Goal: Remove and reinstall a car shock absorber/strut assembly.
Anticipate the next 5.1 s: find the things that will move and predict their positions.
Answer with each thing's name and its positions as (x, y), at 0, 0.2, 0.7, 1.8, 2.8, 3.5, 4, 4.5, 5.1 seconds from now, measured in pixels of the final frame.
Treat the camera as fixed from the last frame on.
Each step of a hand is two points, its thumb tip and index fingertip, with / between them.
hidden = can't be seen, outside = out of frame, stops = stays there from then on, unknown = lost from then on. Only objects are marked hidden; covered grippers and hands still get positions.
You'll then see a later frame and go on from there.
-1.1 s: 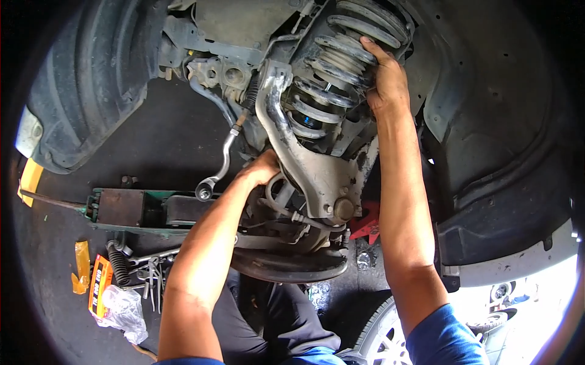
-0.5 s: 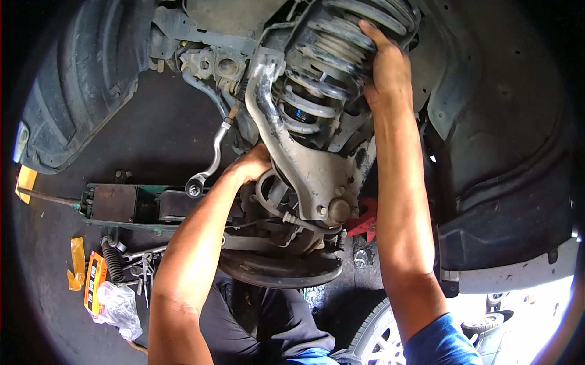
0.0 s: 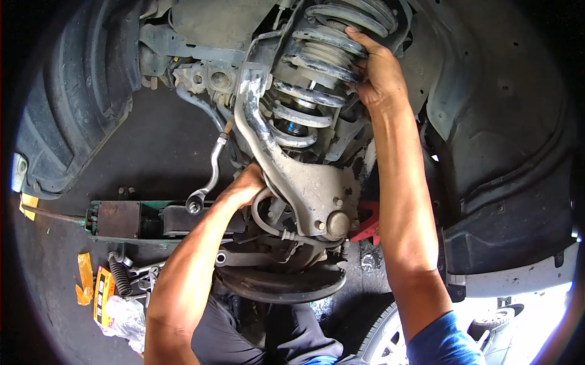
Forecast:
coil spring strut assembly: (313, 86) (311, 83) (316, 81) (325, 78) (315, 73) (311, 68) (314, 72) (310, 73) (295, 68)
left hand: (281, 176)/(281, 168) (277, 173)/(278, 163) (282, 174)/(280, 160) (286, 164)/(285, 156) (279, 164)/(280, 158) (273, 169)/(272, 167) (275, 171)/(273, 165) (270, 169)/(268, 158) (264, 167)/(266, 160)
right hand: (354, 26)/(348, 28) (356, 22)/(353, 27) (358, 19)/(356, 23) (359, 33)/(362, 37) (362, 65)/(364, 69) (351, 42)/(354, 37) (333, 37)/(353, 39) (321, 30)/(356, 31) (340, 39)/(345, 31)

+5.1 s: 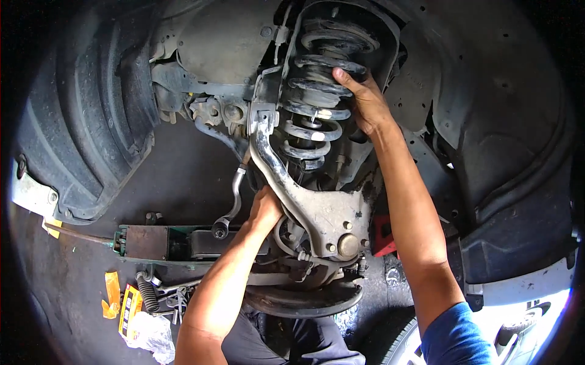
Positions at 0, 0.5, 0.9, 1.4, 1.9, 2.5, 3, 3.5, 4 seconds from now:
coil spring strut assembly: (317, 102) (334, 105) (332, 111) (333, 110) (330, 109) (337, 107) (349, 106) (334, 107) (337, 102)
left hand: (295, 193)/(298, 185) (306, 194)/(306, 188) (307, 195)/(306, 191) (305, 189)/(302, 184) (309, 187)/(307, 182) (312, 193)/(309, 186) (317, 181)/(317, 169) (314, 178)/(312, 167) (298, 192)/(296, 186)
right hand: (351, 75)/(357, 63) (332, 68)/(372, 63) (356, 73)/(377, 71) (358, 70)/(354, 70) (341, 60)/(353, 62) (339, 60)/(353, 61) (342, 54)/(355, 53) (339, 52)/(361, 52) (343, 57)/(360, 49)

